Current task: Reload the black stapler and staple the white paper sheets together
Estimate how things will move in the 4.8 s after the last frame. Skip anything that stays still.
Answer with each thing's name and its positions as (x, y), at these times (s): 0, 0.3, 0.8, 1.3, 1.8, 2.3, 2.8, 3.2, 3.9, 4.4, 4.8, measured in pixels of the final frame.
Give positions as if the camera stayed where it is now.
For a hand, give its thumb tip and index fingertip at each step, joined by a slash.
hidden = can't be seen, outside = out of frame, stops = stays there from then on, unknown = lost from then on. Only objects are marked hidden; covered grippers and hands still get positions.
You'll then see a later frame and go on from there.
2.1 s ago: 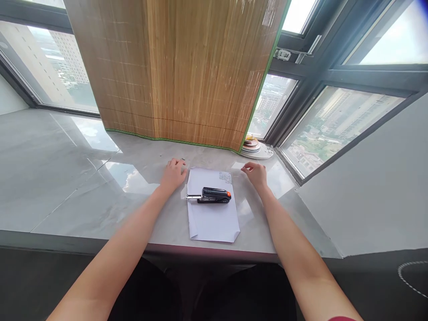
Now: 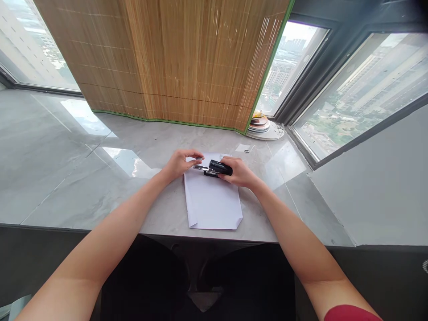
black stapler: (219, 169) (219, 168) (218, 168) (228, 168) (224, 171) (247, 158) (243, 161) (240, 162) (233, 166) (229, 166) (228, 167)
white paper sheets: (212, 193) (212, 193) (212, 193) (212, 193) (212, 193) (211, 192) (213, 195) (211, 200) (210, 203) stops
left hand: (205, 162)/(204, 159) (207, 170)/(208, 168) (206, 171)/(208, 169) (208, 173)/(208, 167) (211, 176)/(214, 160) (198, 161)/(202, 158) (199, 162)/(204, 158) (217, 185)/(226, 175) (220, 190)/(229, 176) stops
right hand: (220, 176)/(223, 173) (220, 176)/(224, 173) (220, 176)/(223, 172) (227, 174)/(227, 170) (221, 176)/(223, 171) (247, 162)/(246, 156) (242, 165)/(239, 161) (235, 166)/(230, 161) (224, 163)/(221, 163) (223, 158)/(222, 167) (222, 160)/(221, 168)

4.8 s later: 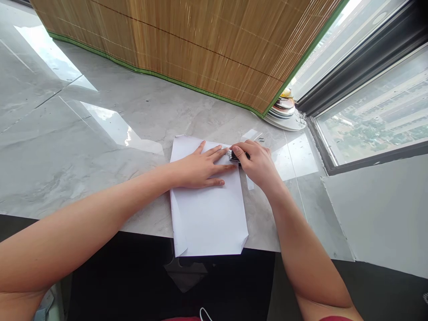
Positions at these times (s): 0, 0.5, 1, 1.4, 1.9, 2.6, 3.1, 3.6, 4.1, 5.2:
black stapler: (238, 155) (236, 158) (244, 154) (260, 143) (205, 160) (210, 165) (239, 160) (253, 166) stops
white paper sheets: (208, 195) (208, 196) (206, 194) (204, 192) (205, 194) (205, 194) (234, 189) (245, 187) stops
left hand: (224, 184)/(237, 169) (224, 184)/(236, 169) (222, 182)/(235, 169) (222, 182)/(231, 164) (184, 107)/(177, 129) (164, 90)/(151, 114) (167, 96)/(152, 117) (161, 85)/(156, 112) (159, 87)/(154, 112) (121, 73)/(123, 103)
right hand: (235, 146)/(230, 156) (231, 149)/(224, 150) (244, 158)/(238, 152) (258, 148)/(262, 145) (206, 170)/(209, 166) (248, 139)/(244, 149) (239, 171)/(239, 166) (291, 162)/(290, 174) (253, 148)/(252, 138) (252, 139)/(248, 153)

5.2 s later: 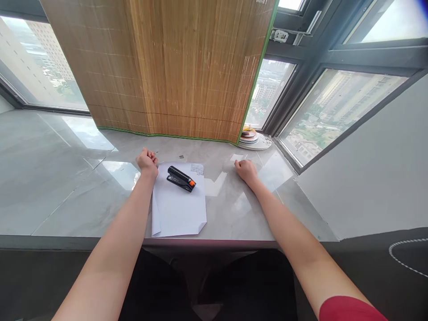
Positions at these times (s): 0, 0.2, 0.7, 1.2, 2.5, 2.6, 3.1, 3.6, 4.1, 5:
black stapler: (181, 179) (181, 179) (179, 175) (218, 178) (217, 183) (217, 183) (218, 184) (215, 184) (213, 174) (216, 186)
white paper sheets: (179, 200) (179, 200) (180, 198) (220, 200) stops
left hand: (147, 142)/(147, 157) (147, 142)/(147, 157) (150, 143)/(150, 157) (198, 173)/(199, 173) (200, 176)/(202, 174) (200, 176)/(202, 174) (200, 177)/(202, 174) (200, 174)/(201, 173) (198, 152)/(205, 169) (209, 168)/(205, 163)
right hand: (234, 162)/(235, 172) (235, 165)/(236, 174) (180, 184)/(185, 181) (219, 184)/(225, 183) (228, 180)/(221, 181) (228, 180)/(221, 181) (232, 187)/(221, 182) (217, 191)/(211, 182) (222, 177)/(211, 176) (217, 182)/(205, 175)

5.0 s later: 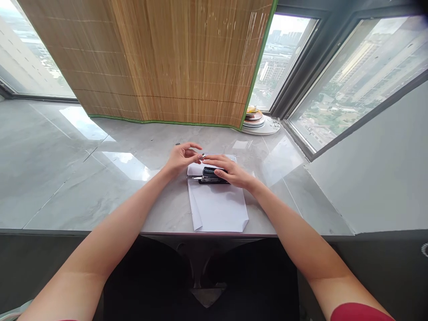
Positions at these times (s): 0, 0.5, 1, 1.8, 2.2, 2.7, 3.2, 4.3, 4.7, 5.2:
black stapler: (214, 176) (218, 175) (218, 175) (221, 164) (221, 165) (220, 167) (221, 166) (217, 174) (242, 151) (244, 158)
white paper sheets: (217, 194) (217, 194) (217, 194) (217, 194) (217, 194) (217, 194) (217, 194) (217, 194) (214, 189) (209, 185)
small strip of staples: (177, 144) hidden hidden (197, 153) (202, 158) (204, 165) (203, 165) hidden hidden hidden
small strip of staples: (203, 155) hidden hidden (249, 147) stops
left hand: (205, 156)/(201, 151) (186, 142)/(185, 143) (181, 151)/(184, 150) (200, 152)/(201, 150) (206, 160)/(206, 155) (207, 170)/(207, 167) (207, 170)/(207, 166) (211, 180)/(206, 166) (198, 158)/(200, 151) (190, 151)/(192, 148)
right hand: (214, 172)/(201, 164) (227, 155)/(220, 151) (238, 151)/(236, 153) (218, 167)/(215, 159) (218, 169)/(215, 160) (219, 170)/(214, 163) (220, 169)/(214, 162) (215, 177)/(209, 170) (240, 154)/(237, 144) (244, 160)/(236, 151)

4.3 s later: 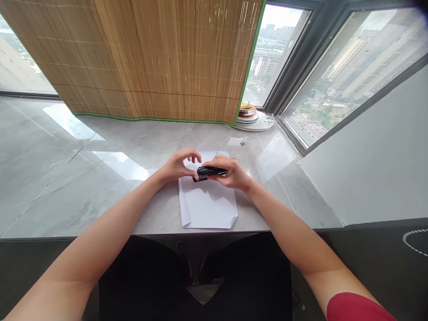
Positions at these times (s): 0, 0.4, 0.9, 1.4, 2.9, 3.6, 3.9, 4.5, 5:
black stapler: (211, 172) (235, 148) (237, 154) (233, 156) (220, 160) (219, 163) (222, 157) (218, 152) (219, 164)
white paper sheets: (207, 192) (207, 187) (202, 184) (206, 189) (202, 196) (202, 196) (202, 195) (199, 193) (223, 192)
left hand: (204, 179)/(199, 164) (191, 156)/(193, 149) (183, 149)/(184, 146) (190, 155)/(191, 148) (213, 183)/(218, 174) (212, 181)/(219, 173) (211, 180)/(218, 172) (169, 135)/(173, 143) (160, 139)/(162, 149)
right hand: (208, 175)/(201, 169) (234, 151)/(230, 141) (238, 156)/(230, 148) (229, 158)/(222, 150) (221, 160)/(210, 155) (221, 165)/(213, 161) (226, 157)/(216, 148) (219, 156)/(215, 146) (222, 169)/(217, 164)

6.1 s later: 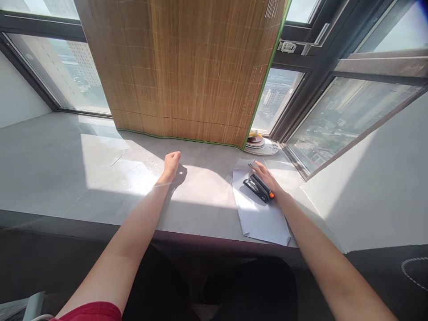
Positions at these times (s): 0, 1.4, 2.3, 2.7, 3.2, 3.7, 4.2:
black stapler: (259, 188) (259, 188) (259, 188) (259, 188) (202, 182) (224, 181) (224, 185)
white paper sheets: (259, 208) (259, 208) (259, 208) (259, 208) (202, 201) (226, 200) (227, 200)
small strip of staples: (251, 165) (196, 160) stops
left hand: (180, 155)/(175, 160) (178, 151)/(174, 156) (179, 150)/(173, 156) (179, 150)/(175, 156) (179, 151)/(175, 157) (210, 179)/(212, 178) (207, 192)/(215, 177)
right hand: (256, 176)/(251, 170) (249, 168)/(248, 176) (249, 170)/(249, 177) (206, 174)/(211, 178) (206, 192)/(209, 188) (225, 192)/(229, 188) (232, 190)/(230, 184)

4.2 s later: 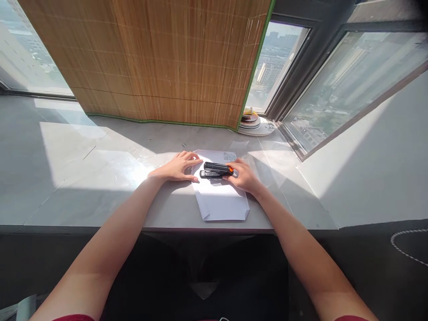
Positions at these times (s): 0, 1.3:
left hand: (198, 180)/(206, 163) (181, 138)/(194, 145)
right hand: (225, 176)/(222, 170) (215, 175)/(213, 169)

